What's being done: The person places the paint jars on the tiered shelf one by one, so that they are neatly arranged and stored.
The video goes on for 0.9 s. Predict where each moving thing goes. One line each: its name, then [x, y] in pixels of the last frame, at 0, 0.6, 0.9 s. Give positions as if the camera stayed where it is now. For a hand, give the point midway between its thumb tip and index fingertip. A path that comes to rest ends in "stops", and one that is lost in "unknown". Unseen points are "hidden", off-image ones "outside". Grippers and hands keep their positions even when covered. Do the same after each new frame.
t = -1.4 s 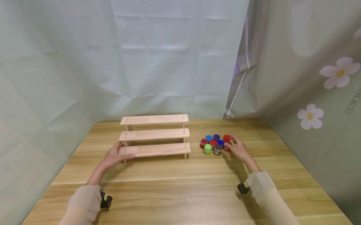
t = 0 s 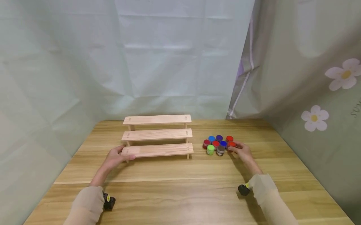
red paint jar: [231, 146] [222, 133] [204, 124]
right hand: [225, 144] [215, 130] [198, 122]

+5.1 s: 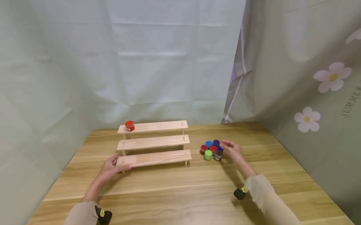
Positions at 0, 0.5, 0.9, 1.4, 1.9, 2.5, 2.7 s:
dark gray paint jar: [218, 155] [218, 155] [218, 156] [218, 155] [219, 144] [189, 129] [178, 124]
right hand: [215, 143] [213, 150] [211, 152] [211, 154] [212, 141] [181, 127] [169, 122]

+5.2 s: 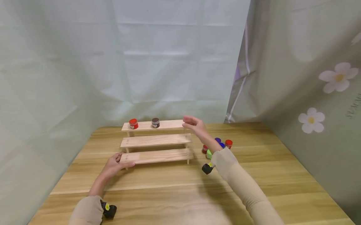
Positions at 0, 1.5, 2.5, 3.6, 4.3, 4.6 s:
lime green paint jar: [209, 154] [209, 154] [210, 154] [196, 131] [176, 121] [175, 122]
right hand: [177, 121] [205, 148] [204, 151] [189, 128] [169, 117] [168, 119]

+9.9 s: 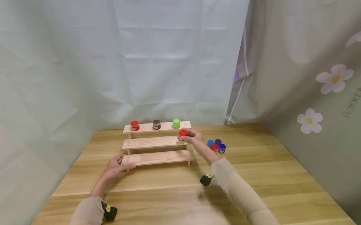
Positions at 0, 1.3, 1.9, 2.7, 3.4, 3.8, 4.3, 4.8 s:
red paint jar: [182, 135] [136, 141] stops
right hand: [175, 133] [128, 139] [135, 138] [159, 136] [199, 133] [216, 134] [220, 142] [216, 146]

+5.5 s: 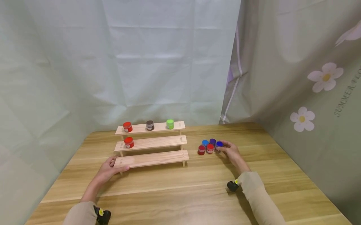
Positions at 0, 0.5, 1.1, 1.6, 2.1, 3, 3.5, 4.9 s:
royal blue paint jar: [219, 146] [211, 135] [169, 133] [152, 138] [150, 141] stops
right hand: [213, 144] [205, 133] [162, 132] [144, 137] [143, 138] [169, 133] [193, 135] [206, 145]

